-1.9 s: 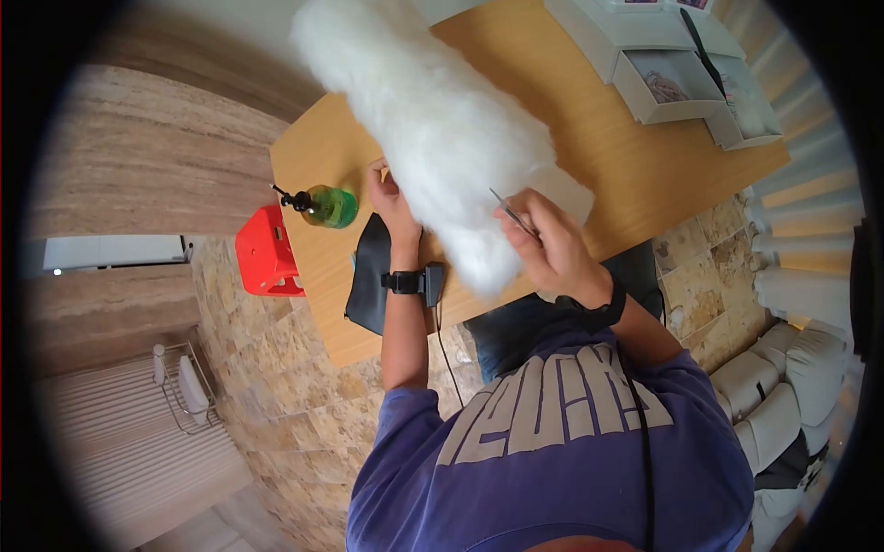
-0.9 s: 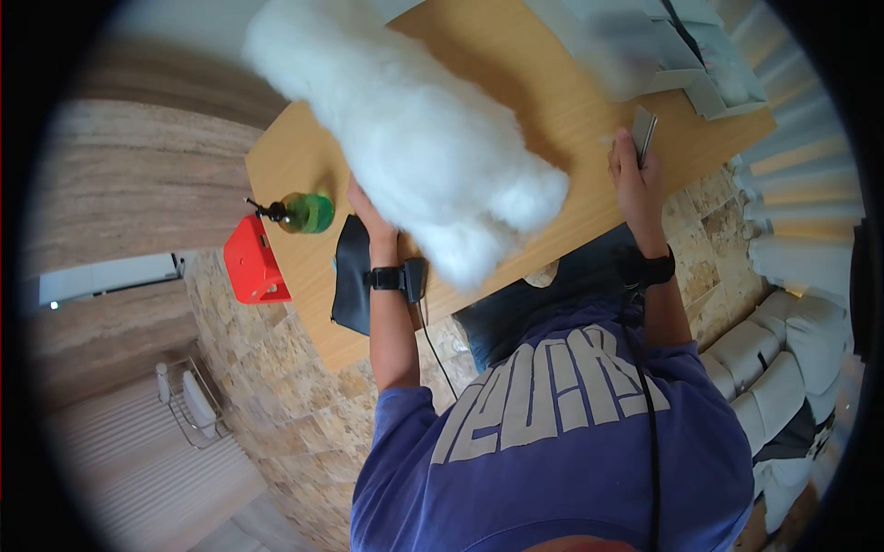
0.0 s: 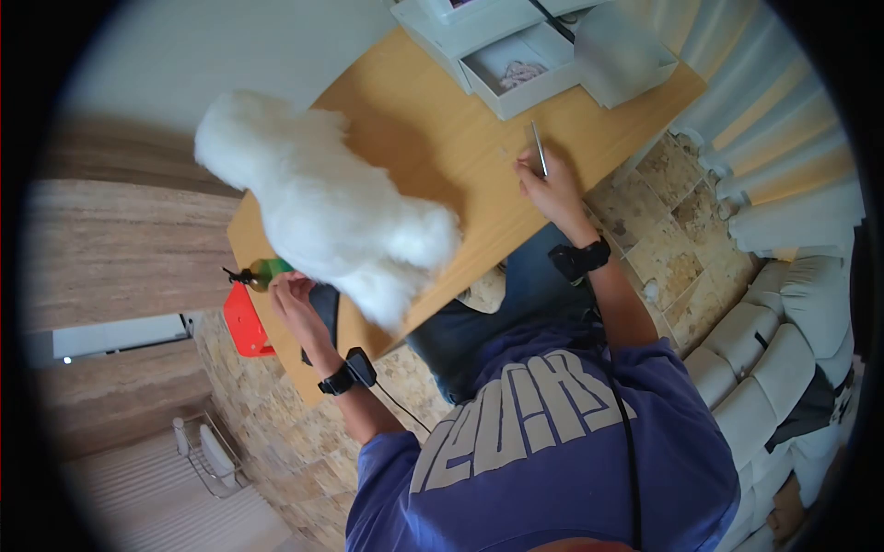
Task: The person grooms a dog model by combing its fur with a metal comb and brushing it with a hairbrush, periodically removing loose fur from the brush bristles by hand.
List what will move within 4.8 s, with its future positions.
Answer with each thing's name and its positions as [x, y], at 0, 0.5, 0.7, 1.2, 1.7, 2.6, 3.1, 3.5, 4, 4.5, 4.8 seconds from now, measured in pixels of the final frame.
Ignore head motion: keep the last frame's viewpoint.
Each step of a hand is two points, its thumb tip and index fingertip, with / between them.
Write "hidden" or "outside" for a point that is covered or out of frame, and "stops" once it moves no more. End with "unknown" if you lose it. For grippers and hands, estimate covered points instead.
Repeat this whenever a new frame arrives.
metal grooming comb: [537, 150] [516, 148] [509, 148] [514, 155] [528, 158] [652, 51] [656, 59] [529, 146] [339, 195] [345, 158] [320, 147]
left hand: [281, 277]/[292, 276] [407, 296]/[371, 282] [404, 299]/[371, 287] [402, 303]/[373, 291] [405, 300]/[375, 287] [402, 298]/[373, 288] [400, 302]/[372, 292] [377, 313]/[336, 296] [239, 240]/[240, 223] [275, 175]/[287, 165] [278, 178]/[289, 171]
right hand: [516, 166]/[521, 163] [500, 166]/[510, 152] [499, 167]/[503, 164] [505, 169]/[513, 181] [517, 172]/[520, 183] [641, 57]/[645, 59] [633, 60]/[639, 55] [506, 135]/[501, 147] [312, 176]/[344, 179] [317, 149]/[344, 149] [292, 139]/[325, 140]

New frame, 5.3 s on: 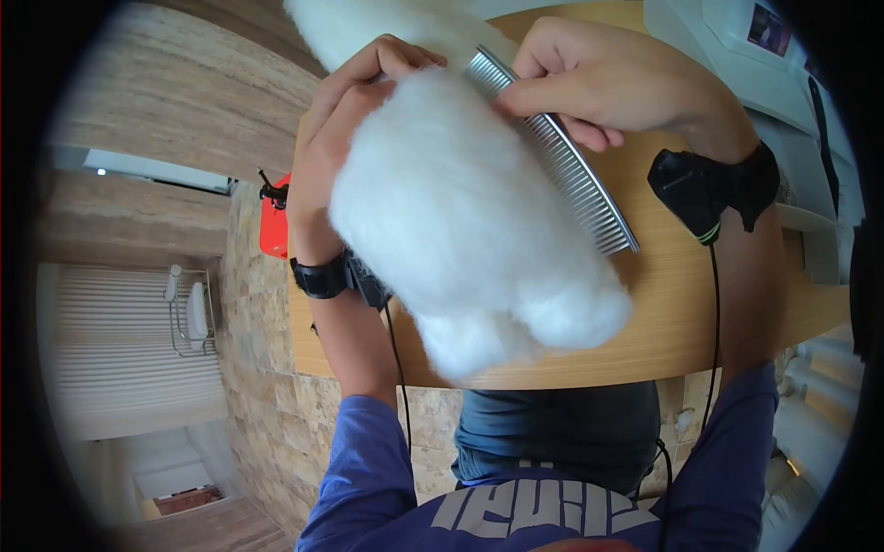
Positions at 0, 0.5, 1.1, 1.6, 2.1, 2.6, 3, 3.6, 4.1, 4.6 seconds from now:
metal grooming comb: [557, 149] [629, 72] [600, 70] [591, 78] [571, 151] [588, 76] [580, 158] [559, 97] [642, 102] [580, 115]
left hand: [398, 86]/[427, 91] [391, 95]/[405, 89] stops
right hand: [503, 108]/[546, 136] [618, 1]/[662, 38] [594, 22]/[661, 98] [579, 25]/[641, 98] [540, 107]/[586, 133] [573, 4]/[593, 43] [546, 131]/[578, 148] [537, 21]/[567, 61] outside/[586, 15] [568, 96]/[599, 125]

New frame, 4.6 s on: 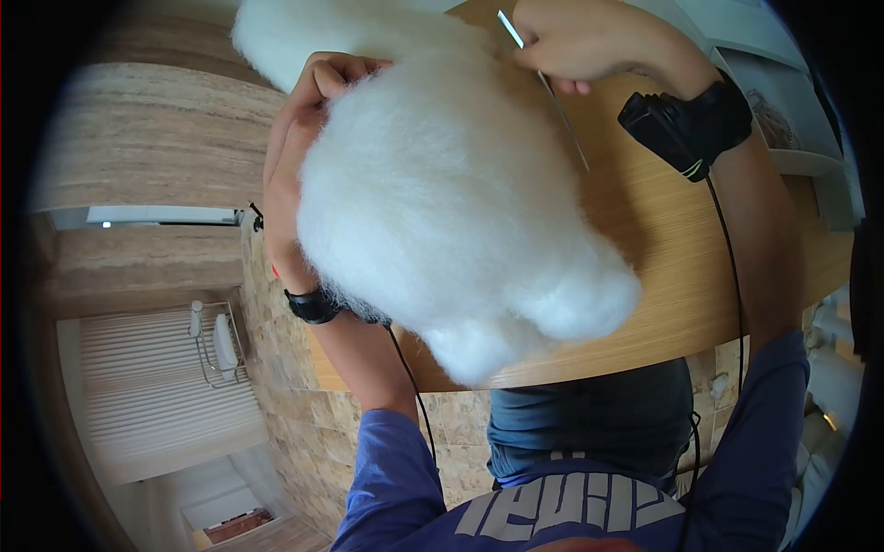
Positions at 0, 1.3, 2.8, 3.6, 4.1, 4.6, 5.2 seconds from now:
metal grooming comb: [544, 88] [483, 158] [569, 103] [525, 151] [534, 146] [549, 152] [592, 108]
left hand: [335, 112]/[352, 103] [334, 115]/[355, 115] [342, 106]/[359, 109] [337, 93]/[366, 88] [340, 107]/[364, 105] [333, 108]/[353, 109] [334, 99]/[365, 95]
right hand: [526, 70]/[568, 95] [444, 96]/[538, 134] [554, 88]/[608, 110] [483, 96]/[537, 125] [509, 108]/[553, 139] [501, 115]/[537, 144] [579, 70]/[594, 105]

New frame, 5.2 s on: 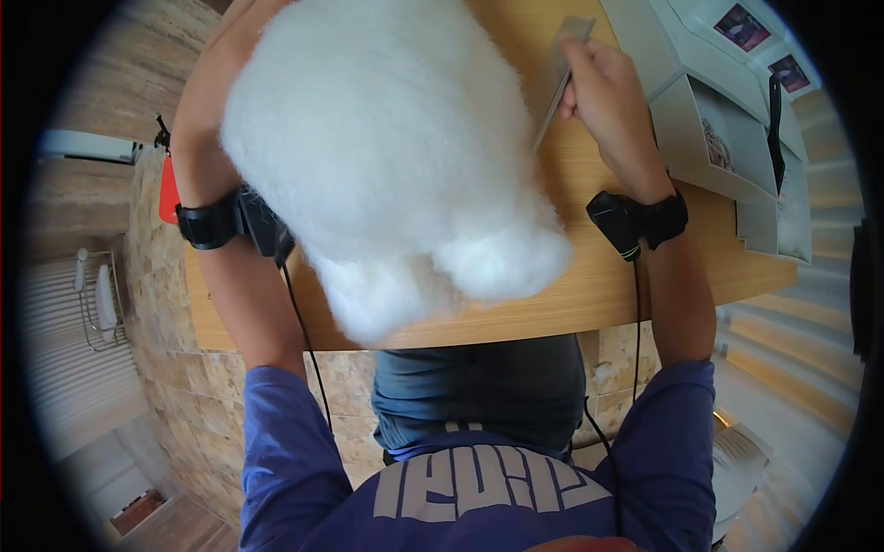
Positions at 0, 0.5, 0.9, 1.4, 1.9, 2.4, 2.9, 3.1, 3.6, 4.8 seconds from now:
metal grooming comb: [558, 83] [659, 103] [543, 141] [587, 100] [562, 173] [576, 122] [590, 82] [581, 72] [624, 46] [554, 216]
right hand: [559, 47]/[560, 81] [627, 24]/[625, 63] [521, 111]/[534, 132] [575, 28]/[589, 69] [534, 125]/[544, 142] [561, 100]/[581, 119] [612, 21]/[607, 44] [629, 17]/[617, 34] [648, 17]/[634, 32] [534, 178]/[549, 196]

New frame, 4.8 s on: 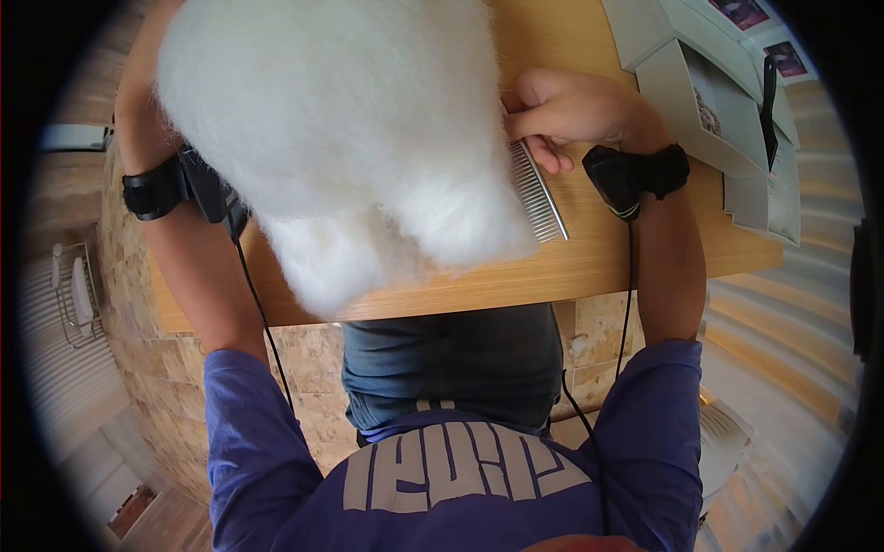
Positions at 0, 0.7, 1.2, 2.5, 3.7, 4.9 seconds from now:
metal grooming comb: [529, 172] [559, 31] [572, 102] [516, 182] [521, 189] [544, 189]
right hand: [507, 131]/[524, 151] outside/[586, 20] [549, 36]/[592, 80] [481, 130]/[498, 150] [482, 129]/[485, 143] [493, 114]/[493, 124]

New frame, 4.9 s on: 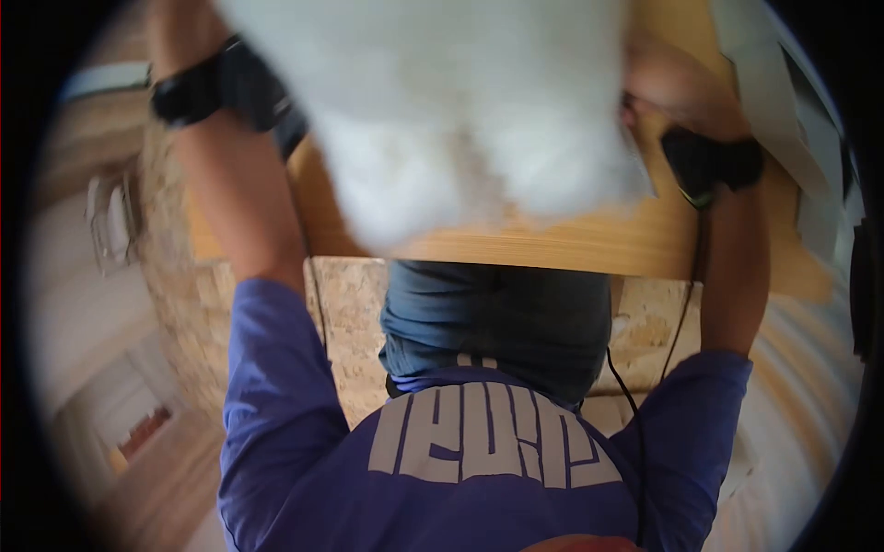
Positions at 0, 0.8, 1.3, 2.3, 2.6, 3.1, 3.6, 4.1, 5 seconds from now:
metal grooming comb: [637, 155] [675, 98] [683, 64] [695, 75] [685, 56] outside outside [693, 1] [677, 42]
right hand: [594, 63]/[590, 75] [661, 34]/[676, 52] outside/[693, 38] outside/[698, 42] outside/[685, 25] unknown

